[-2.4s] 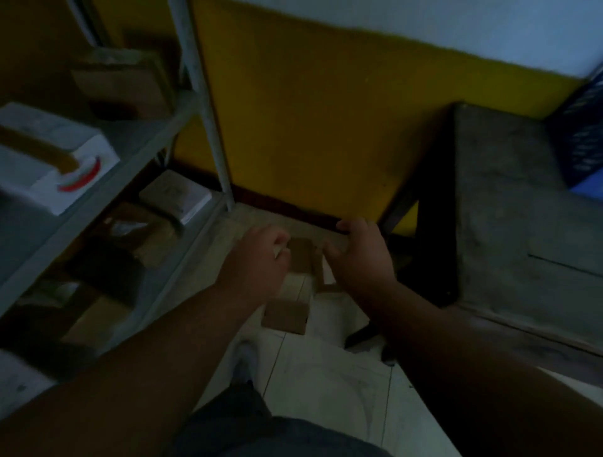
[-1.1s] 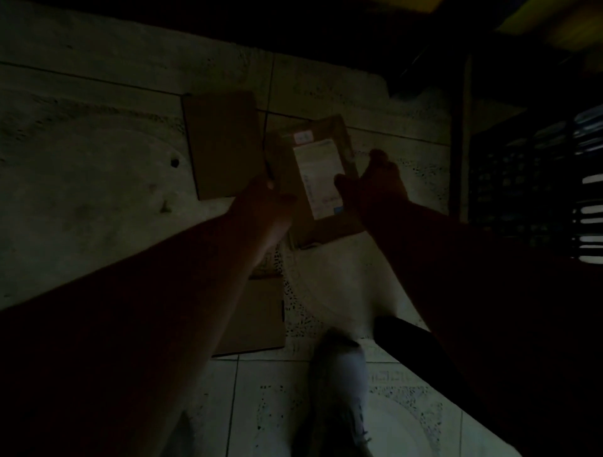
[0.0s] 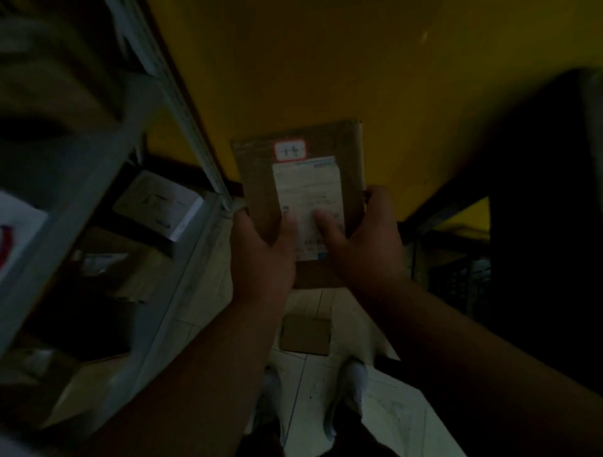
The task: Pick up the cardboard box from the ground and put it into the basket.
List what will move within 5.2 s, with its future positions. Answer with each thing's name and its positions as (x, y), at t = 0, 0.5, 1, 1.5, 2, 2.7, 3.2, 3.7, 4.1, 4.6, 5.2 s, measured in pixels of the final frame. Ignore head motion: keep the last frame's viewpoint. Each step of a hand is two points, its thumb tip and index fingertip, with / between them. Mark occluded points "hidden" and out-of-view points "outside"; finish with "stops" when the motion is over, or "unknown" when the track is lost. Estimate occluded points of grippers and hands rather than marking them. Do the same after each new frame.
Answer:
cardboard box with blue-marked white label: (301, 204) (228, 347) hidden hidden hidden outside outside outside outside outside hidden
left hand: (289, 209)/(268, 202) (223, 371)/(85, 329) unknown
right hand: (317, 209)/(350, 193) (320, 393)/(387, 228) outside unknown

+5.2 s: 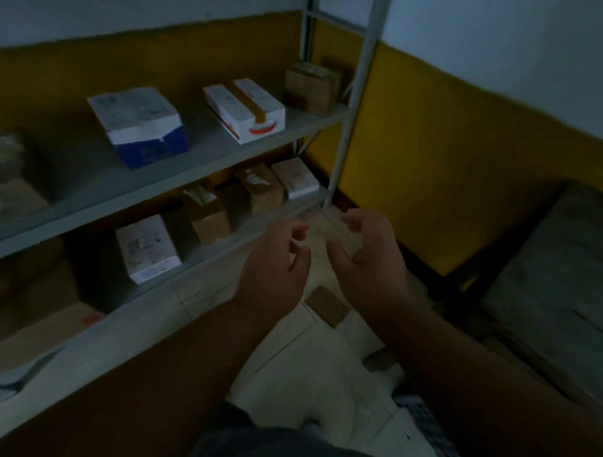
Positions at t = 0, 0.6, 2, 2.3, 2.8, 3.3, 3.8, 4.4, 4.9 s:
flat cardboard box with barcode label and two red stickers: (328, 305) (328, 305) (329, 302) (334, 277) (336, 219) (345, 55) (338, 52) (225, 203) outside
left hand: (307, 244)/(309, 228) (352, 217)/(356, 211) (322, 289)/(318, 285) (327, 266)/(326, 265) (331, 192)/(329, 199) (327, 40)/(324, 47) (324, 35)/(301, 44) (198, 213)/(178, 220) outside
right hand: (327, 238)/(340, 220) (373, 222)/(384, 218) (339, 296)/(347, 303) (340, 275)/(349, 287) (333, 222)/(342, 217) (357, 38)/(366, 34) (369, 23)/(352, 42) (259, 166)/(244, 179) outside

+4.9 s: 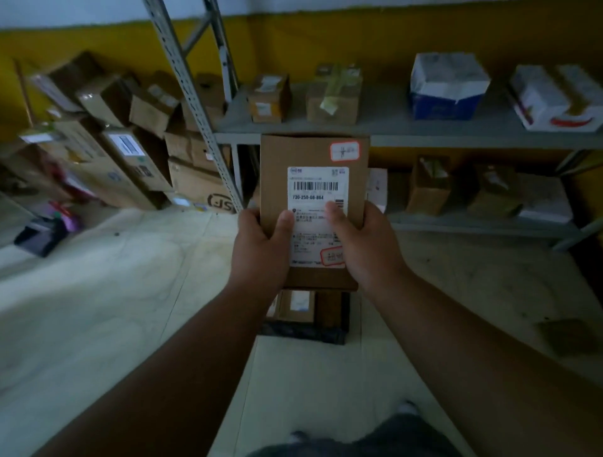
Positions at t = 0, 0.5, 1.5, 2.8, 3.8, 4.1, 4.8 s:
cardboard box with blue-marked white label: (298, 303) (298, 303) (300, 300) (270, 295) stops
flat cardboard box with barcode label and two red stickers: (314, 212) (274, 197) (283, 286) (277, 287) (298, 305) (297, 305) (290, 300)
left hand: (284, 209)/(273, 210) (256, 201)/(250, 206) (274, 284)/(275, 286) (263, 275)/(261, 284) (271, 288)/(265, 276) (271, 288)/(266, 277) (273, 283)/(263, 273)
right hand: (327, 202)/(329, 196) (291, 192)/(297, 184) (305, 287)/(310, 289) (286, 282)/(288, 285) (305, 302)/(306, 302) (303, 305)/(306, 300) (283, 289)/(280, 293)

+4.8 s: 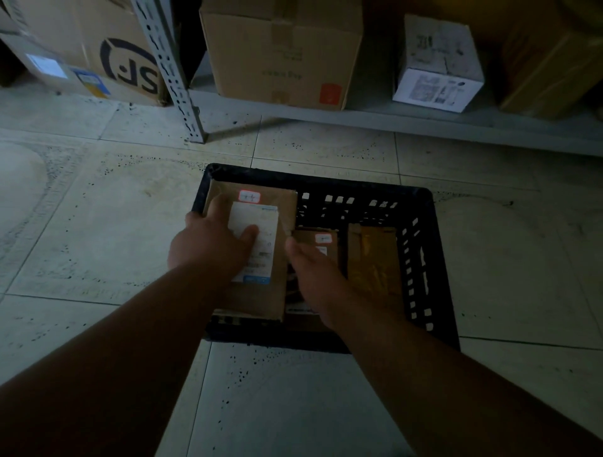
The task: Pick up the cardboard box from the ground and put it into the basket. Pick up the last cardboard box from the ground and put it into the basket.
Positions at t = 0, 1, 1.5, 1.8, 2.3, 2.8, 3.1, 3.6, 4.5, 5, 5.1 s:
cardboard box with blue-marked white label: (249, 249) (386, 257) (389, 271) (389, 270) outside stops
left hand: (255, 225)/(226, 197) (359, 275)/(367, 246) (366, 298)/(365, 259) (356, 284)/(363, 261) (365, 168)/(371, 158) unknown
right hand: (287, 239)/(274, 251) (397, 265)/(429, 256) (376, 289)/(395, 278) (365, 259)/(377, 254) (391, 174)/(407, 165) unknown

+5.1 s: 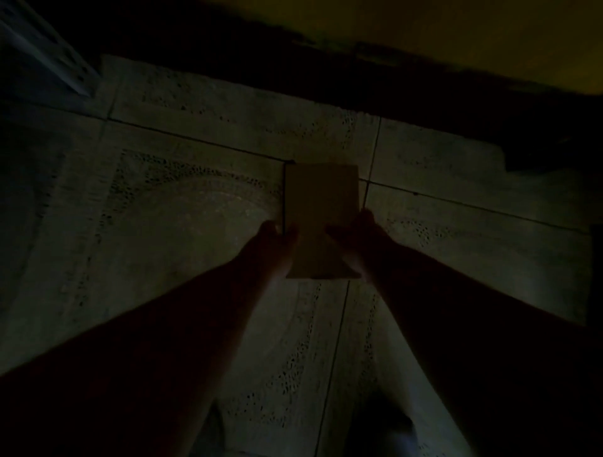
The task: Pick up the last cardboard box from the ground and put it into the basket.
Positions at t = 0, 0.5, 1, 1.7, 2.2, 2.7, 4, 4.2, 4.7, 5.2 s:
flat cardboard box with barcode label: (322, 221) outside hidden hidden hidden hidden hidden hidden outside outside

